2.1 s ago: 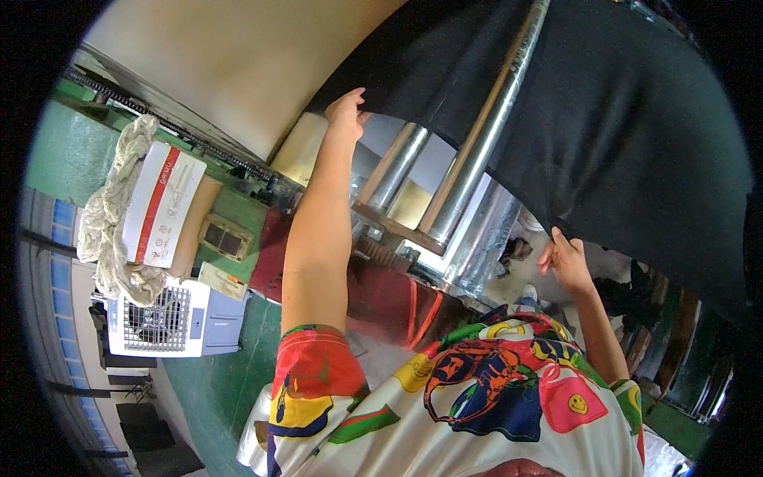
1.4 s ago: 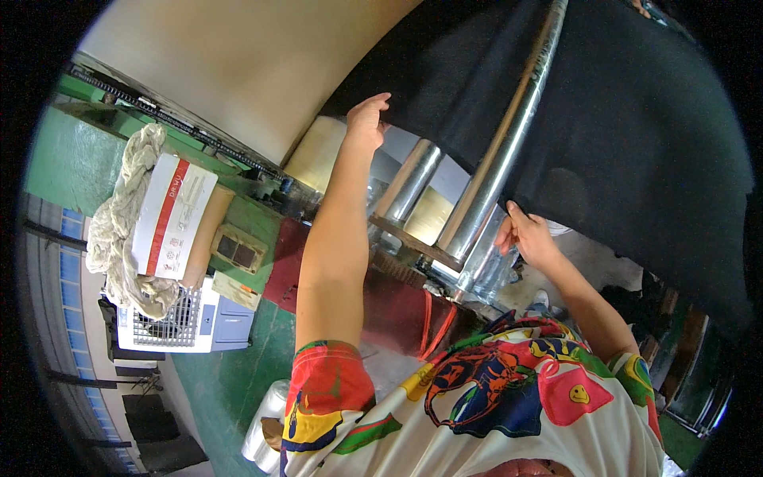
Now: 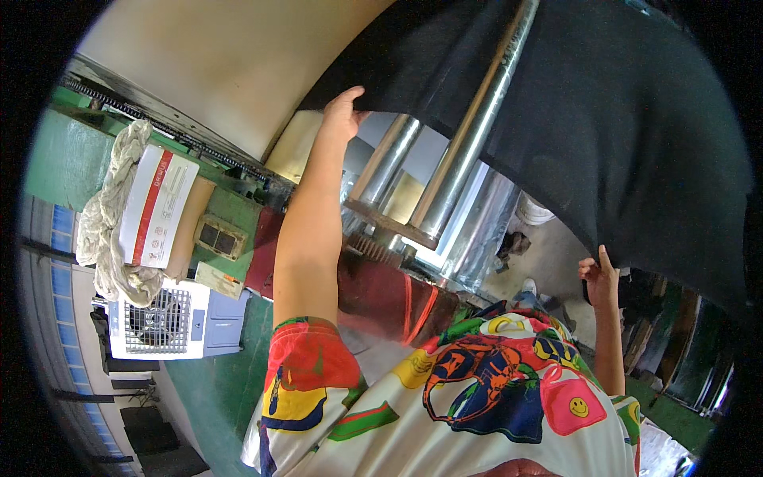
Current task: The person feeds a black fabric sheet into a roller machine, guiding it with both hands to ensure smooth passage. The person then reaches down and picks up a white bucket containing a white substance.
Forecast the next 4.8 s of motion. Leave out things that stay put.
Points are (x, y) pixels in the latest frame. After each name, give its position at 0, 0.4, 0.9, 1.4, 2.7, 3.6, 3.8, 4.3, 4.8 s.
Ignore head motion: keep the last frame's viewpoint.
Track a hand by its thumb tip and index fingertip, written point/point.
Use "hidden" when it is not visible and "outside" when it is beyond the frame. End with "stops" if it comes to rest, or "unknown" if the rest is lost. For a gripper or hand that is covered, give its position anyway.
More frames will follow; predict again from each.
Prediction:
black fabric sheet: (566, 125) (568, 123) (563, 124) (553, 114) (621, 153) (564, 115) (564, 113) (559, 109) (553, 89)
left hand: (359, 93)/(360, 86) (342, 101)/(342, 91) (364, 97)/(368, 84) (350, 100)/(354, 90) (350, 90)/(357, 87) (358, 97)/(360, 86) (349, 99)/(349, 89) (361, 97)/(364, 85) (347, 102)/(348, 89)
right hand: (606, 247)/(592, 251) (573, 230)/(562, 237) (532, 209)/(517, 240) (488, 179)/(476, 212) (597, 258)/(584, 261) (570, 223)/(556, 249) (553, 213)/(541, 240) (508, 192)/(498, 221) (471, 171)/(462, 180)

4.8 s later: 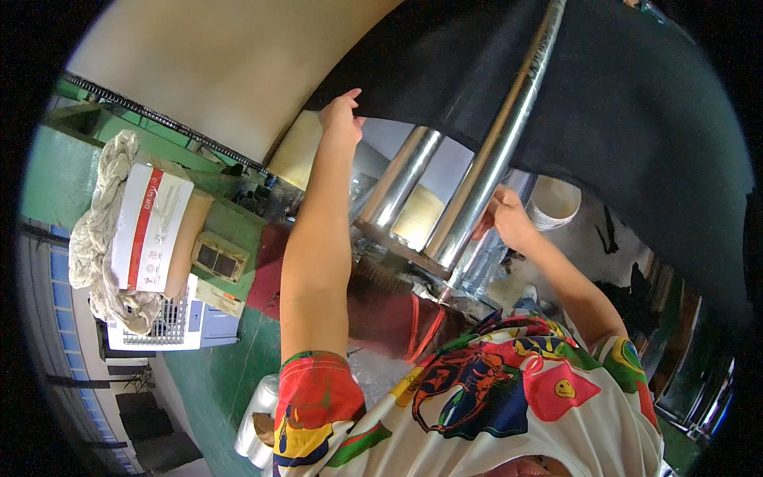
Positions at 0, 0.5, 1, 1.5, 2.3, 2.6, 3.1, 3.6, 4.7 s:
black fabric sheet: (578, 107) (585, 122) (615, 139) (622, 119) (612, 109) (613, 107) (605, 94) (614, 115) (599, 119)
left hand: (358, 104)/(360, 90) (355, 108)/(357, 93) (379, 80)/(379, 82) (373, 86)/(367, 90) (382, 89)/(380, 95) (375, 90)/(375, 90) (371, 92)/(370, 96) (368, 93)/(364, 98) (374, 87)/(367, 90)
right hand: (488, 191)/(477, 198) (673, 235)/(662, 229) (632, 269)/(620, 271) (600, 244)/(588, 246) (544, 204)/(527, 232) (514, 189)/(502, 210) (639, 227)/(621, 217) (659, 266)/(652, 261) (581, 254)/(567, 278)

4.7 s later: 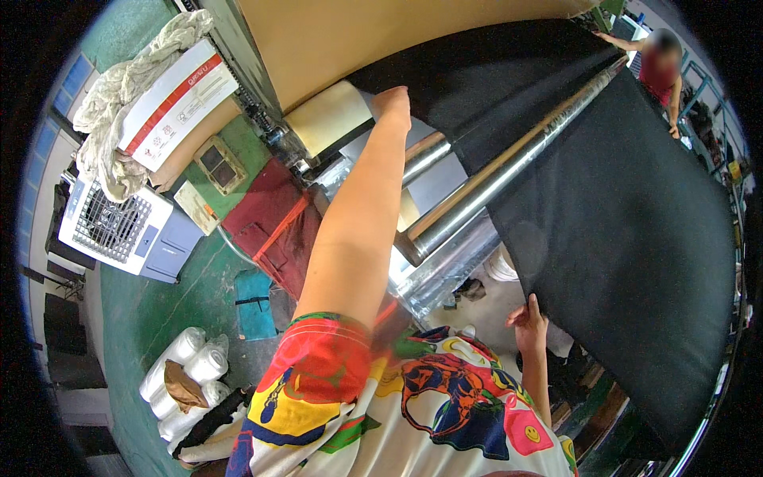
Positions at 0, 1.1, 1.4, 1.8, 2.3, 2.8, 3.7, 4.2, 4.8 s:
black fabric sheet: (590, 185) (595, 186) (600, 177) (599, 187) (599, 201) (572, 164) (581, 144) (604, 184) (610, 246)
left hand: (412, 88)/(404, 89) (395, 89)/(394, 89) (411, 91)/(406, 95) (424, 94)/(427, 89) (424, 88)/(415, 85) (402, 88)/(406, 92) (411, 86)/(415, 88) (401, 90)/(398, 90) (391, 81)/(393, 81)
right hand: (536, 296)/(517, 313) (470, 211)/(452, 231) (509, 240)/(500, 226) (630, 328)/(621, 320) (569, 331)/(564, 328) (553, 300)/(549, 293) (508, 229)/(498, 233) (555, 240)/(539, 235) (576, 338)/(566, 335)

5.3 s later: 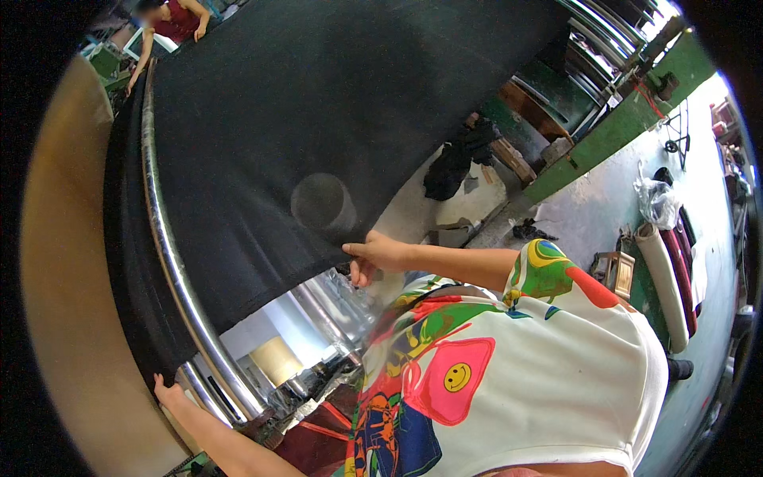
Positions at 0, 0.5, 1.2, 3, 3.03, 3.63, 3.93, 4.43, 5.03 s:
black fabric sheet: (298, 137) (219, 223) (211, 225) (220, 207) (220, 208) (237, 233) (241, 237) (243, 216) (209, 221)
left hand: (155, 370)/(153, 370) (161, 370)/(163, 372) (163, 376)/(163, 376) (157, 371)/(160, 373) (156, 371)/(159, 371) (178, 378)/(162, 369) (161, 376)/(157, 373) (159, 369)/(160, 371) (158, 369)/(159, 371)
right hand: (348, 247)/(354, 271) (320, 273)/(340, 295) (259, 322)/(286, 339) (341, 242)/(355, 262) (337, 245)/(352, 265) (281, 288)/(306, 310) (261, 312)/(285, 333) (288, 277)/(285, 272) (396, 140)/(393, 142)

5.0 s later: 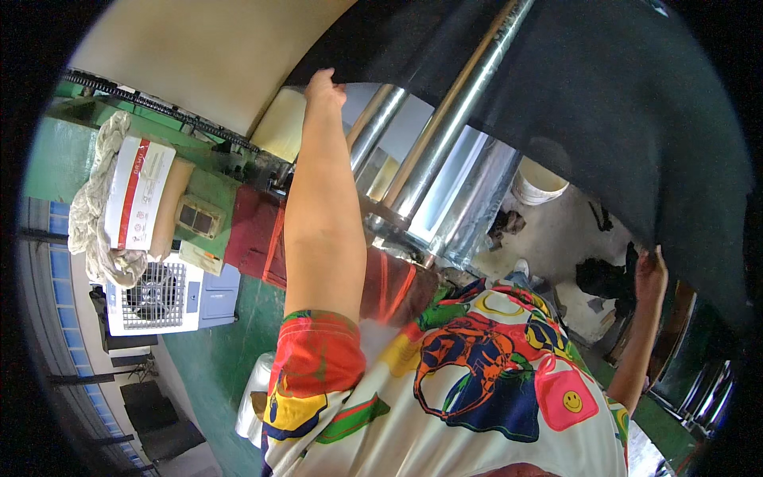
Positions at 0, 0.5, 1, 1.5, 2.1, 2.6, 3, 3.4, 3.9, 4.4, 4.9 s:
black fabric sheet: (554, 89) (563, 101) (556, 111) (548, 138) (540, 120) (556, 91) (550, 89) (549, 110) (551, 114) (552, 110) (557, 100)
left hand: (331, 67)/(327, 69) (331, 64)/(330, 67) (346, 57)/(340, 66) (350, 59)/(349, 60) (311, 79)/(314, 79) (340, 60)/(324, 66) (308, 83)/(309, 80) (307, 79)/(309, 81) (292, 88)/(294, 88) (292, 89)/(293, 88) (303, 80)/(301, 81)
right hand: (658, 248)/(654, 245) (606, 267)/(599, 257) (579, 230)/(563, 257) (536, 207)/(518, 237) (475, 167)/(463, 203) (472, 170)/(457, 166) (668, 217)/(658, 209) (618, 262)/(611, 252) (584, 254)/(564, 269) (544, 218)/(526, 242) (497, 184)/(486, 217)

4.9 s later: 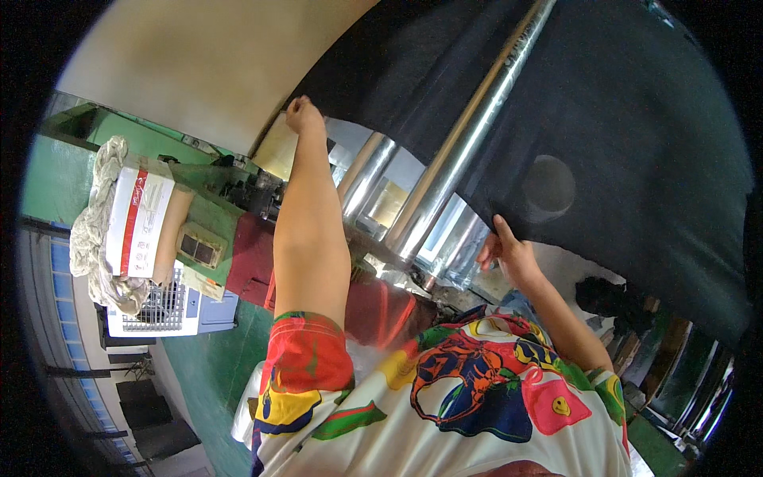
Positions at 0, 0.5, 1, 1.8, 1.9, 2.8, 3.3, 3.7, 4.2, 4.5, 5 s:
black fabric sheet: (566, 131) (557, 124) (557, 117) (563, 160) (561, 154) (557, 159) (555, 155) (553, 169) (552, 158) (553, 129) (537, 121)
left hand: (307, 97)/(305, 98) (338, 88)/(334, 92) (297, 105)/(299, 101) (294, 109)/(295, 106) (292, 106)/(292, 105) (319, 92)/(317, 84) (329, 87)/(329, 79) (315, 91)/(312, 86) (323, 94)/(321, 86) (313, 99)/(309, 90) (303, 99)/(300, 88)
right hand: (500, 218)/(487, 252) (444, 192)/(429, 213) (595, 216)/(571, 214) (597, 316)/(586, 314) (596, 310)/(586, 308) (554, 278)/(539, 303) (536, 250)/(525, 281) (510, 228)/(499, 261) (471, 200)/(460, 235) (450, 198)/(442, 204) (584, 211)/(554, 217)

